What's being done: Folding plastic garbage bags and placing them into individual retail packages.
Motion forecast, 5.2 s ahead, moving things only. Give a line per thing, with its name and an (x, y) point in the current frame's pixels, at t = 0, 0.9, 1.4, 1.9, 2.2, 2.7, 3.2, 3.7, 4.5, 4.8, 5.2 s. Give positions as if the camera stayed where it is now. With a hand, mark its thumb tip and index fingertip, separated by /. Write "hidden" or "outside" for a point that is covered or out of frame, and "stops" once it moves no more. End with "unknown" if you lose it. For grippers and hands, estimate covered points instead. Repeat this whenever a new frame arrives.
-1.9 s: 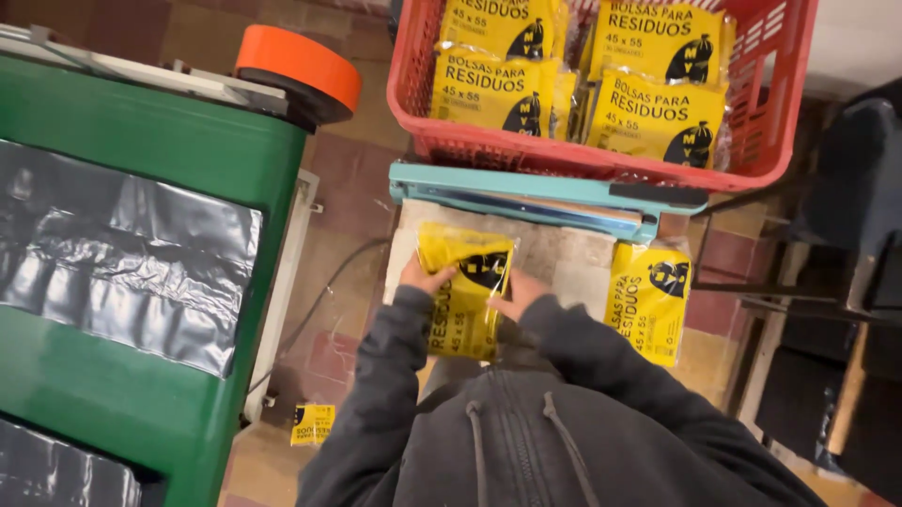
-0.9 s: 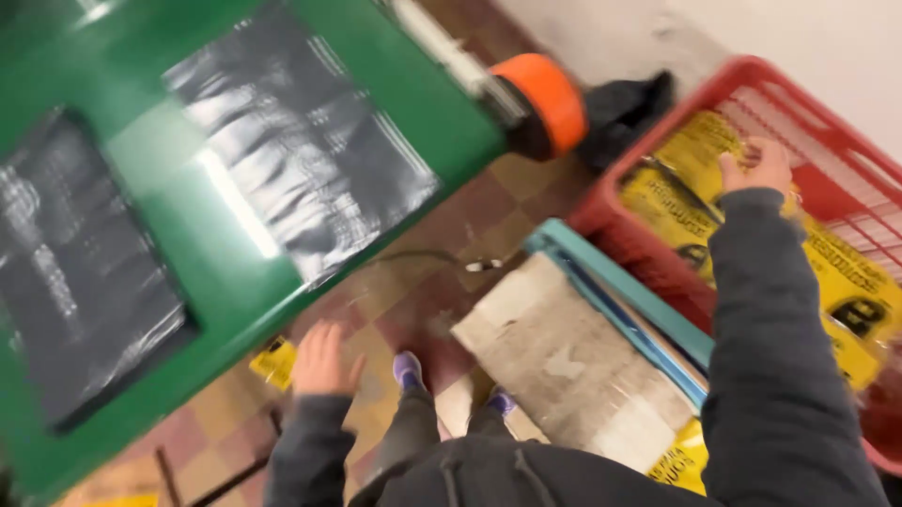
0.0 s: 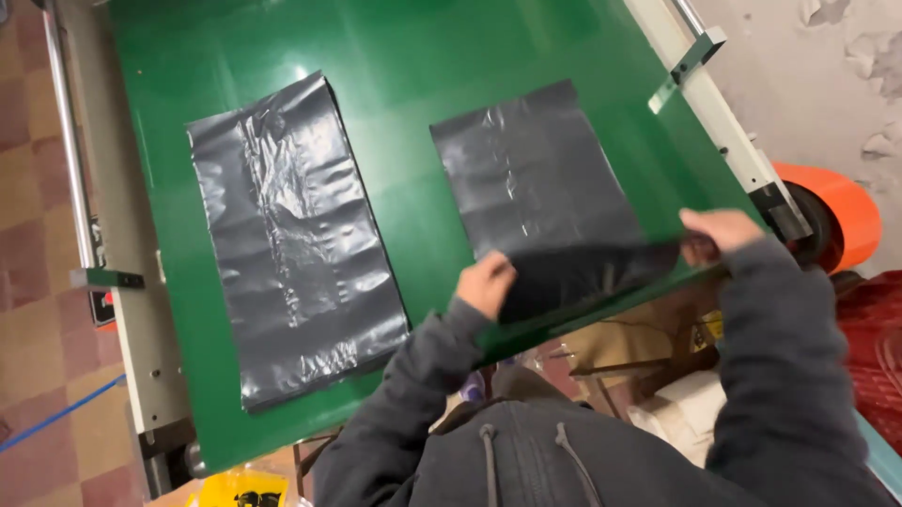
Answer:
stack of black garbage bags: (543, 211) (546, 213) (553, 233) (549, 235) (563, 238) (567, 246) (543, 242) stops
stack of black garbage bags: (293, 239) (293, 239) (293, 239) (293, 239) (293, 239) (293, 239) (313, 235) (354, 248) (385, 237) (382, 236) (390, 268)
left hand: (510, 272)/(507, 268) (464, 220)/(455, 237) (488, 208)/(480, 202) (539, 255)/(514, 205) (530, 307)/(520, 298) (520, 236)/(512, 242) (412, 338)/(366, 301) (330, 392)/(327, 369) (274, 260)/(267, 257) (272, 251)/(264, 256) (267, 259)/(268, 259)
right hand: (682, 215)/(682, 238) (575, 136)/(568, 123) (594, 259)/(593, 230) (568, 210)/(579, 165) (547, 303)/(540, 274) (603, 256)/(597, 258) (456, 302)/(463, 287) (421, 322)/(436, 332) (356, 144)/(350, 106) (348, 147)/(343, 129) (398, 268)/(375, 258)

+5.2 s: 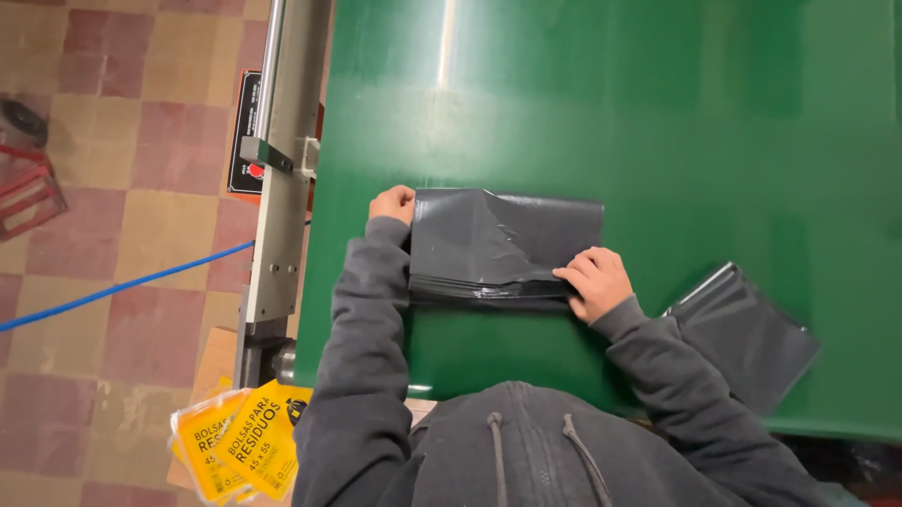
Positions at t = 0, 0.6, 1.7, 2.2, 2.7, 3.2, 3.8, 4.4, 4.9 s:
stack of black garbage bags: (505, 246) (502, 266) (572, 297) (543, 282) (557, 277) (556, 310) (582, 331) (528, 356) (529, 351)
yellow printed retail package: (265, 437) (265, 437) (265, 437) (274, 443) (305, 412) (214, 405) (485, 223) (470, 238) (488, 254)
left hand: (414, 195)/(413, 194) (492, 298)/(476, 244) (543, 266)/(527, 251) (324, 408)/(322, 410) (314, 387)/(314, 387) (227, 407)/(228, 399) (517, 270)/(507, 266) (532, 306)/(527, 295) (469, 330)/(459, 328)
right hand: (574, 289)/(559, 270) (514, 258)/(535, 213) (620, 312)/(642, 289) (548, 279)/(551, 263) (557, 275)/(561, 264) (577, 298)/(572, 279) (621, 334)/(612, 312) (542, 322)/(551, 307) (561, 297)/(566, 308)

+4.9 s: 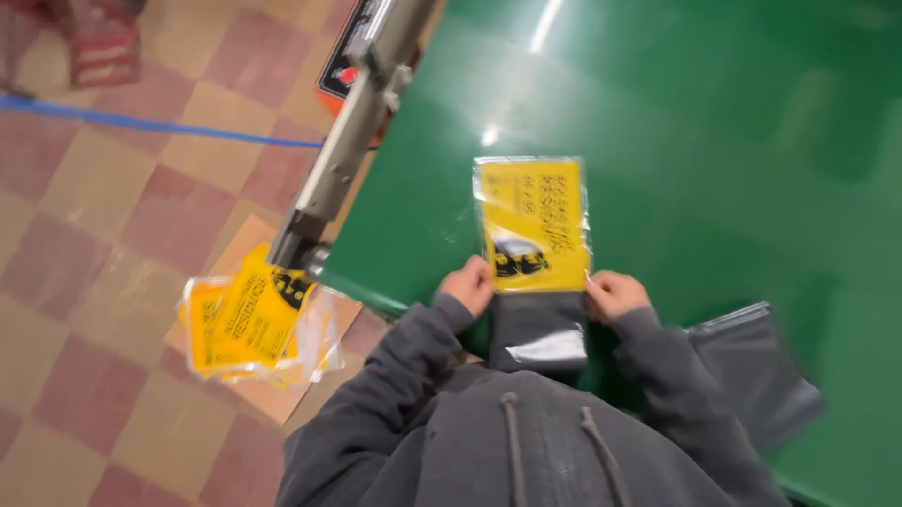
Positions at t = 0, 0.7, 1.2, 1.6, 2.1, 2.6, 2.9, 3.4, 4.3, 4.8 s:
stack of black garbage bags: (754, 373) (754, 373) (754, 373) (754, 373) (754, 373) (729, 359) (713, 356) (674, 381) (638, 367) (655, 368)
yellow printed retail package: (533, 225) (479, 209) (500, 245) stops
yellow printed retail package: (268, 307) (268, 307) (261, 305) (245, 311) (221, 295) (702, 254) (695, 250) (694, 254) (690, 238) (739, 254)
left hand: (494, 285)/(485, 280) (320, 307)/(312, 306) (309, 294)/(304, 293) (277, 319)/(284, 321) (256, 294)/(252, 291) (662, 319)/(669, 312) (668, 331)/(666, 312) (675, 308)/(675, 302) (700, 306)/(704, 298) (709, 340)/(719, 327)
right hand: (589, 285)/(589, 298) (562, 235)/(563, 263) (527, 285)/(536, 295) (293, 318)/(304, 293) (406, 370)/(399, 359) (759, 388)/(810, 366) (749, 386)/(775, 377) (702, 423)/(714, 392) (661, 387)/(662, 354) (670, 370)/(683, 360)

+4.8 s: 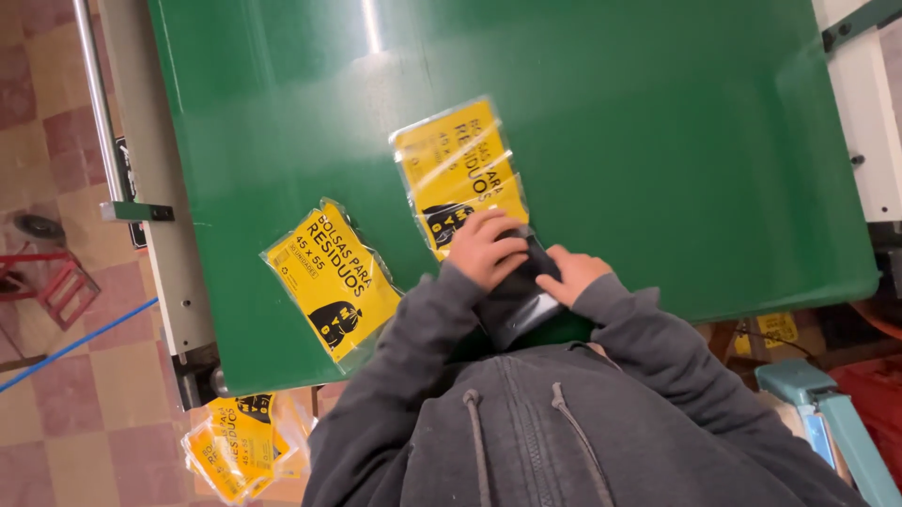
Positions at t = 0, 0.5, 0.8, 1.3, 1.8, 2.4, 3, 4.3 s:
stack of black garbage bags: (519, 293) (513, 279) (532, 305) (446, 241) hidden hidden hidden hidden
yellow printed retail package: (333, 282) (333, 282) (333, 282) (333, 282) (333, 282) (325, 275) (314, 319) (689, 498)
yellow printed retail package: (458, 176) (453, 178) (492, 227) (426, 243) (312, 292) (327, 271) (321, 324) (703, 505)
left hand: (517, 252)/(514, 237) (445, 260)/(434, 260) (471, 310)/(463, 307) (370, 293)/(357, 282) (284, 343)/(280, 330) (357, 276)/(310, 236) (354, 339)/(323, 279) (752, 460)/(746, 456)
right hand: (541, 282)/(553, 263) (528, 219)/(530, 224) (570, 270)/(574, 281) (490, 202)/(492, 219) (397, 288)/(400, 288) (408, 293)/(413, 295) (342, 356)/(350, 349) outside

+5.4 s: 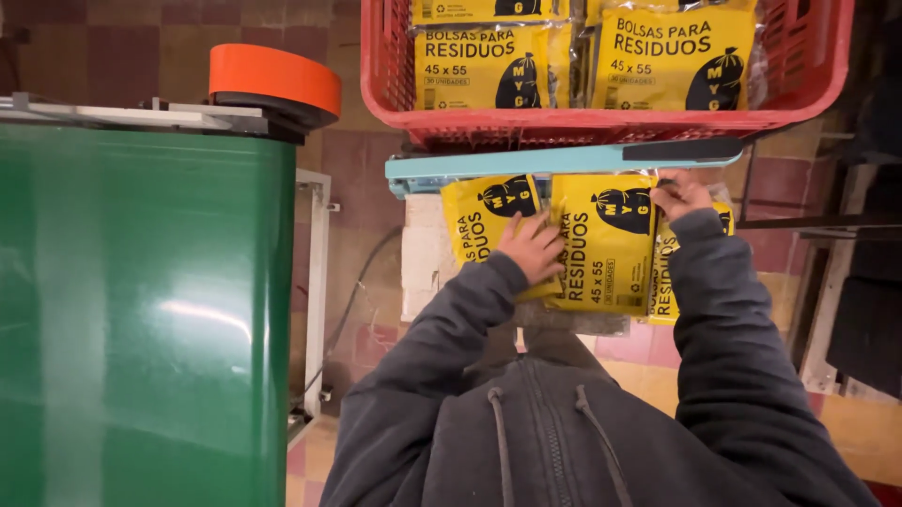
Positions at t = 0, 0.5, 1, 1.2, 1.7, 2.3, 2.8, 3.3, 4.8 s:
light blue heat sealer arm: (564, 158) (564, 158) (564, 158) (564, 158) (564, 158) (564, 158) (561, 153) (544, 160) (539, 159)
left hand: (557, 262)/(553, 237) (518, 247)/(510, 225) (452, 181)/(448, 181) (452, 180)/(445, 181) (512, 215)/(499, 191) (538, 234)/(530, 192) (596, 264)/(599, 208) (593, 265)/(594, 215) (550, 270)/(525, 214)
right hand: (652, 190)/(657, 173) (646, 189)/(658, 173) (650, 188)/(671, 180) (648, 190)/(671, 178) (562, 249)/(571, 213) (548, 233)/(562, 188) (601, 149)/(603, 136) (590, 159)/(592, 145) (587, 154)/(592, 139)

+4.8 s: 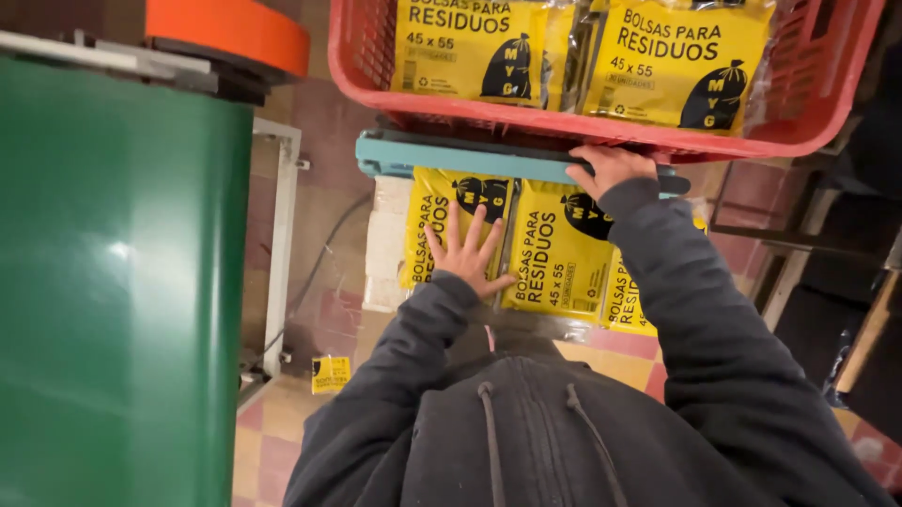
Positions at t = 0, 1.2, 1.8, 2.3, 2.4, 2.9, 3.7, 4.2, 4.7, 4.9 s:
yellow printed retail package: (457, 232) (459, 242) (474, 248) (476, 263) (471, 273) (569, 84) hidden hidden hidden hidden
yellow printed retail package: (561, 251) (561, 251) (576, 254) (483, 266) (476, 275) (582, 90) hidden hidden hidden hidden
light blue heat sealer arm: (519, 163) (537, 163) (522, 158) (522, 158) (522, 158) (522, 158) (522, 158) (522, 158) hidden hidden
stack of black garbage bags: hidden (75, 282) (75, 282) (75, 282) (75, 282) (75, 282) (57, 295) (68, 322) (108, 271) (114, 271)
left hand: (517, 282)/(497, 221) (454, 251)/(414, 211) (443, 233)/(438, 221) (465, 250)/(451, 232) (461, 260)/(443, 237) (410, 279)/(362, 246) (203, 360)/(183, 357) (95, 442)/(97, 431) (85, 348)/(93, 344) (92, 351)/(97, 350)
right hand: (568, 168)/(575, 151) (575, 182)/(587, 168) (593, 254)/(633, 246) (508, 278)/(530, 256) (499, 283)/(533, 245) (628, 72)/(650, 6) (245, 210)/(242, 164) (184, 213)/(187, 211) outside (13, 210)/outside

